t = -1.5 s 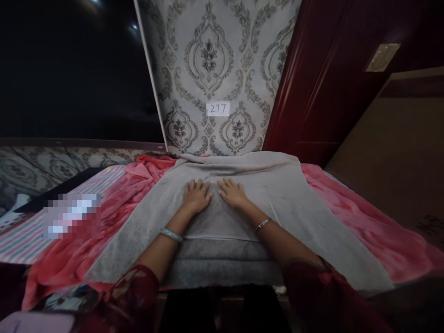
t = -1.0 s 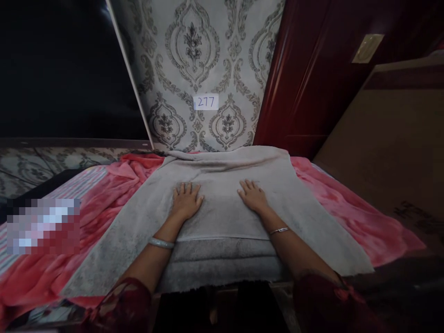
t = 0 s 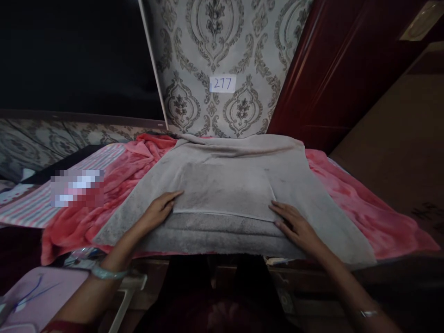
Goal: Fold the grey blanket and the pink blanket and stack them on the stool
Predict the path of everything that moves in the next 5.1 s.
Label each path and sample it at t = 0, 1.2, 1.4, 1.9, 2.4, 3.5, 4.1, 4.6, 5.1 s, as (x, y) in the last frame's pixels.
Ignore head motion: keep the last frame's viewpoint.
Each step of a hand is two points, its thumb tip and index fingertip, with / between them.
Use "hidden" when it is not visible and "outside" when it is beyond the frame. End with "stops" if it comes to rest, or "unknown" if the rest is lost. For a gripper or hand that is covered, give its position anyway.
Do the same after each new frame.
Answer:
small grey plush cover: (225, 191) (228, 184) (224, 180) (233, 158) (230, 198) (222, 198) (226, 196) stops
left hand: (172, 203)/(182, 191) (166, 230)/(183, 205) (176, 226)/(183, 203) (148, 149)/(149, 145) (190, 165)/(188, 168) (189, 168)/(185, 163) (189, 167)/(184, 164) (191, 171)/(186, 163) (190, 172)/(184, 166)
right hand: (277, 219)/(269, 206) (273, 179)/(270, 178) (268, 166)/(267, 166) (302, 125)/(297, 129) unknown

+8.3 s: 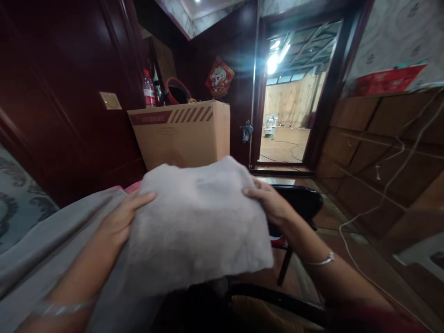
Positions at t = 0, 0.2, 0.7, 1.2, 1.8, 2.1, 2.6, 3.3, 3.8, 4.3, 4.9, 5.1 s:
small grey plush cover: (198, 224) (258, 193) (269, 196) (265, 199) (265, 192) (263, 185) (263, 191) (269, 202) (269, 202) hidden hidden hidden
right hand: (242, 194)/(233, 179) (286, 181)/(278, 170) (296, 186)/(293, 182) (301, 187)/(303, 182) (275, 199)/(279, 175) (277, 198)/(280, 176) (283, 203)/(282, 174) (288, 202)/(285, 176) (253, 223)/(243, 202) (113, 314)/(100, 302) (125, 311)/(118, 295) (128, 308)/(122, 293)

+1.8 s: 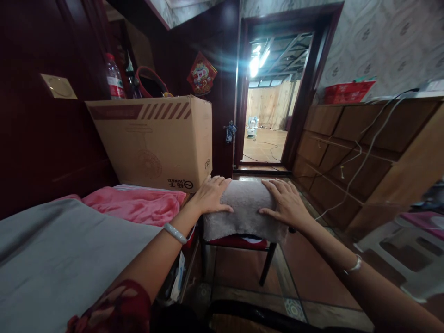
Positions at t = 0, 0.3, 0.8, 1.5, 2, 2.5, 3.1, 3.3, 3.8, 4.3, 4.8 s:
small grey plush cover: (246, 209) (244, 199) (244, 207) (251, 222) (251, 222) hidden hidden hidden hidden hidden hidden
left hand: (233, 210)/(232, 181) (231, 208)/(231, 185) (225, 209)/(229, 182) (213, 208)/(215, 179) (103, 300)/(107, 264) outside outside outside unknown
right hand: (257, 207)/(261, 181) (260, 206)/(262, 182) (265, 210)/(264, 180) (270, 209)/(267, 181) (234, 238)/(222, 215) outside outside outside unknown

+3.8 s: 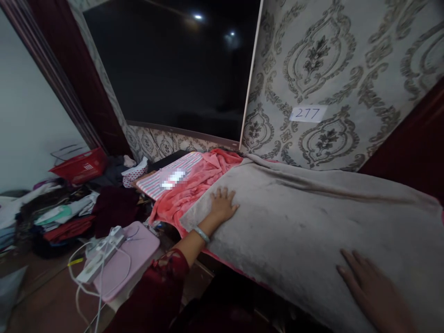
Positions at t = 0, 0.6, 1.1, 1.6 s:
large grey blanket: (309, 236) (303, 234) (301, 227) (296, 225)
left hand: (239, 205)/(233, 192) (205, 195)/(206, 192) (203, 193)/(202, 198) (237, 164)/(233, 167)

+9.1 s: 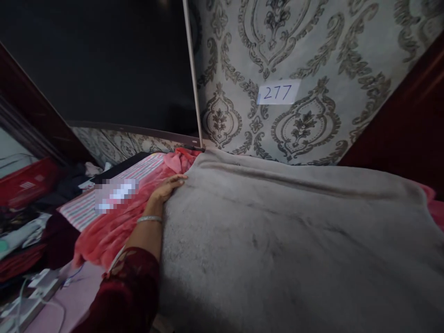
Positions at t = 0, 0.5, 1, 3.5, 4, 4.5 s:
large grey blanket: (284, 240) (284, 236) (282, 247) (249, 215) (249, 226) (266, 239)

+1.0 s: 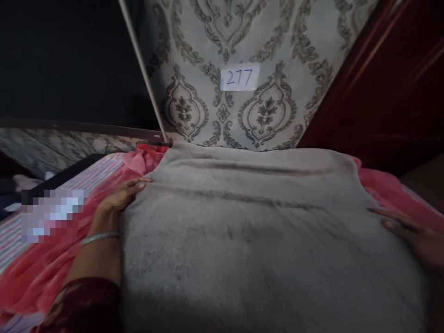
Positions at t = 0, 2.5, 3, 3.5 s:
large grey blanket: (257, 236) (227, 208) (227, 219) (243, 230)
right hand: (381, 216)/(374, 213) (378, 202)/(372, 206) (402, 238)/(406, 251) unknown

